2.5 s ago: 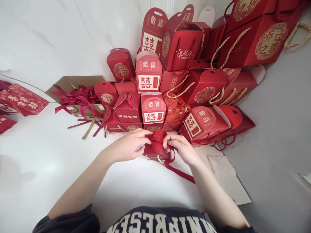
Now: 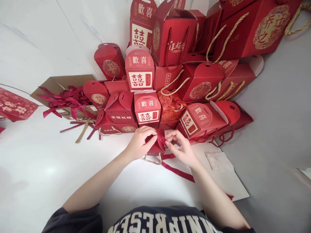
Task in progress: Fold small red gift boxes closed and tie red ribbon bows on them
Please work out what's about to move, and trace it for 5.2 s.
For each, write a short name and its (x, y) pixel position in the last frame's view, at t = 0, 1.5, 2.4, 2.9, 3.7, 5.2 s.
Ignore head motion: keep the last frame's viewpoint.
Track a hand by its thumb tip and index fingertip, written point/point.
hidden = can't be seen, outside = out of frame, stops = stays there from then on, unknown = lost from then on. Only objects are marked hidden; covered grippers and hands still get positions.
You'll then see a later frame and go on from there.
red satin ribbon: (173, 168) (170, 150) (146, 130) (145, 133) (139, 131) (147, 131)
small red gift box with petal flaps and gold cord: (156, 144) (151, 143) (150, 143) (150, 144) (139, 157) (139, 157)
left hand: (157, 136)/(158, 138) (150, 145)/(142, 137) (142, 140)/(141, 144) (143, 137)/(139, 139) (96, 121)/(97, 127) (136, 121)/(133, 122)
right hand: (167, 143)/(167, 139) (149, 126)/(150, 121) (148, 133)/(146, 129) (146, 136)/(144, 132) (168, 137)/(166, 132) (150, 121)/(160, 101)

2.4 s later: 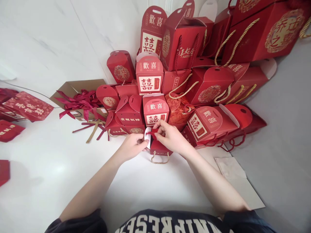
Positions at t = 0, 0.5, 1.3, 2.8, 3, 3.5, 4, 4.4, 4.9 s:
red satin ribbon: (155, 131) (154, 134) (148, 132) (159, 132) (157, 128) (154, 125) (156, 133) (163, 128) (162, 126)
small red gift box with petal flaps and gold cord: (159, 144) (159, 145) (151, 157) (151, 157) (151, 157) (151, 157) (151, 157) (151, 157) (154, 154)
left hand: (150, 142)/(150, 145) (152, 138)/(148, 140) (110, 122)/(110, 128) (149, 122)/(145, 123) (156, 120)/(152, 123) (152, 118)/(146, 120) (159, 125)/(154, 126) (157, 144)/(162, 127) (153, 154)/(159, 143)
right hand: (156, 134)/(155, 131) (155, 137)/(153, 133) (176, 139)/(174, 134) (162, 122)/(172, 103) (158, 127)/(167, 102) (157, 127)/(160, 108) (164, 122)/(163, 124) (176, 114)/(176, 118) (179, 100)/(179, 109)

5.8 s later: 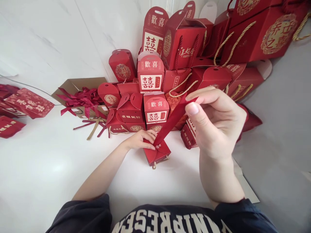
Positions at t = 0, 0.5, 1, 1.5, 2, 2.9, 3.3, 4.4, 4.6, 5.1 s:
red satin ribbon: (171, 122) (156, 126) (159, 140) (158, 140) (161, 157) (143, 150) (155, 151) (163, 157) stops
right hand: (188, 104)/(190, 111) (158, 97)/(156, 99) (165, 148)/(161, 141) (160, 140)/(159, 143) (160, 159)/(159, 158) (142, 159)/(142, 154) (161, 147)/(164, 147) (166, 142)/(161, 141) (162, 145)/(158, 146) (163, 144)/(160, 144)

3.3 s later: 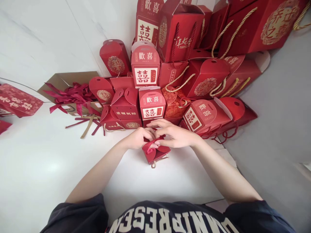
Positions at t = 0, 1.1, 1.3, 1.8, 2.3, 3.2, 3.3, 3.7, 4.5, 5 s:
red satin ribbon: (151, 148) (159, 154) (159, 153) (159, 153) (158, 153) (157, 154) (156, 154) (157, 145) (157, 142) (155, 144)
left hand: (158, 149)/(154, 149) (154, 144)/(153, 146) (153, 143)/(153, 144) (154, 143)/(157, 143) (154, 143)/(157, 143) (154, 144)/(158, 143) (155, 144)/(158, 144) (154, 143)/(158, 144) (154, 142)/(153, 138) (149, 146)/(144, 148)
right hand: (157, 144)/(160, 144) (162, 139)/(157, 138) (158, 142)/(155, 143) (159, 141)/(156, 141) (162, 140)/(157, 141) (161, 138)/(157, 138) (165, 134)/(160, 134) (187, 138)/(178, 129) (167, 141)/(171, 146) (168, 142)/(172, 147)

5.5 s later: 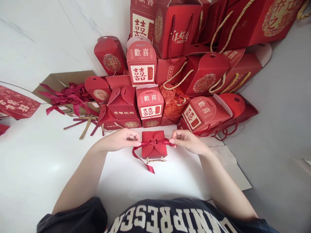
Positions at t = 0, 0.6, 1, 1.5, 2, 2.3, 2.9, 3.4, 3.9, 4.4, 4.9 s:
left hand: (142, 144)/(138, 147) (143, 138)/(141, 144) (145, 146)/(140, 146) (141, 141)/(138, 148) (134, 150)/(135, 151) (135, 146)/(134, 147) (137, 149)/(137, 149) (140, 158)/(141, 149) (144, 152)/(140, 152) (144, 145)/(139, 148) (141, 149)/(141, 150)
right hand: (170, 141)/(175, 144) (164, 141)/(169, 149) (164, 141)/(169, 147) (166, 139)/(170, 145) (165, 140)/(168, 144) (164, 140)/(167, 144) (164, 140)/(167, 144) (165, 139)/(169, 144) stops

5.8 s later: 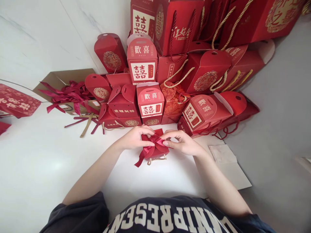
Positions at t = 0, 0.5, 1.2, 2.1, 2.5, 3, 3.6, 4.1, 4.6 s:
left hand: (156, 146)/(157, 138) (134, 141)/(139, 144) (139, 145)/(138, 148) (154, 143)/(153, 141) (156, 146)/(155, 140) (155, 140)/(152, 139) (153, 138)/(150, 139) (155, 141)/(150, 139) (151, 139)/(156, 138)
right hand: (163, 143)/(159, 143) (167, 138)/(169, 145) (166, 139)/(170, 142) (168, 142)/(167, 145) (157, 143)/(151, 140) (157, 137)/(155, 137) (155, 140)/(155, 138) (161, 142)/(155, 145) (161, 141)/(155, 144)

